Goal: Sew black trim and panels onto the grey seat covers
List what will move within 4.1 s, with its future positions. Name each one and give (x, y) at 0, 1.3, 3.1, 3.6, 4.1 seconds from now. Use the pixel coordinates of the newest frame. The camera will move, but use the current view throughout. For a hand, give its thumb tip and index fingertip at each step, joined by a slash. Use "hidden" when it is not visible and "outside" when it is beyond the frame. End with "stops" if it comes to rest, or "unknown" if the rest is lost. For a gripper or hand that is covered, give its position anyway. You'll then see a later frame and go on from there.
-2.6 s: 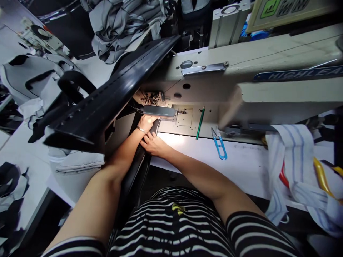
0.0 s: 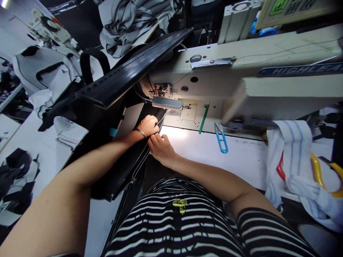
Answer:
grey seat cover: (71, 137) (78, 137) (104, 122) (107, 114) (110, 105)
long black leather panel: (115, 107) (124, 102) (139, 92) (145, 98) (143, 114)
left hand: (156, 125)/(157, 124) (160, 124)/(164, 123) (159, 136)/(162, 135) unknown
right hand: (150, 144)/(150, 142) (156, 141)/(154, 142) (151, 149)/(153, 149) (158, 139)/(156, 140) (159, 126)/(159, 126)

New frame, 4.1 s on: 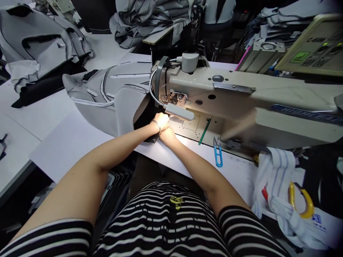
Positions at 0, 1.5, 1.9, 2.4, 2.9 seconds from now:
grey seat cover: (114, 99) (124, 95) (124, 92) (125, 86) (125, 86)
long black leather panel: (146, 114) (158, 122) (158, 118) (160, 113) (162, 116)
left hand: (166, 124)/(165, 124) (156, 142)/(158, 141) (161, 134)/(162, 135) (164, 125)/(163, 126) (160, 126)/(162, 126)
right hand: (160, 129)/(159, 129) (147, 154)/(148, 153) (149, 146)/(150, 143) (152, 136)/(154, 126) (155, 136)/(155, 128)

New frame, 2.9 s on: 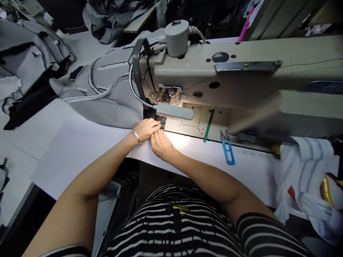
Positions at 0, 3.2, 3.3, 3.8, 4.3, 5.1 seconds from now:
small grey fabric piece with black tab: hidden outside hidden (179, 211) (125, 163) (128, 124)
left hand: (157, 127)/(160, 126) (158, 130)/(163, 128) (160, 131)/(171, 129) (186, 200)/(180, 185) (101, 160)/(120, 159) (142, 122)/(147, 114)

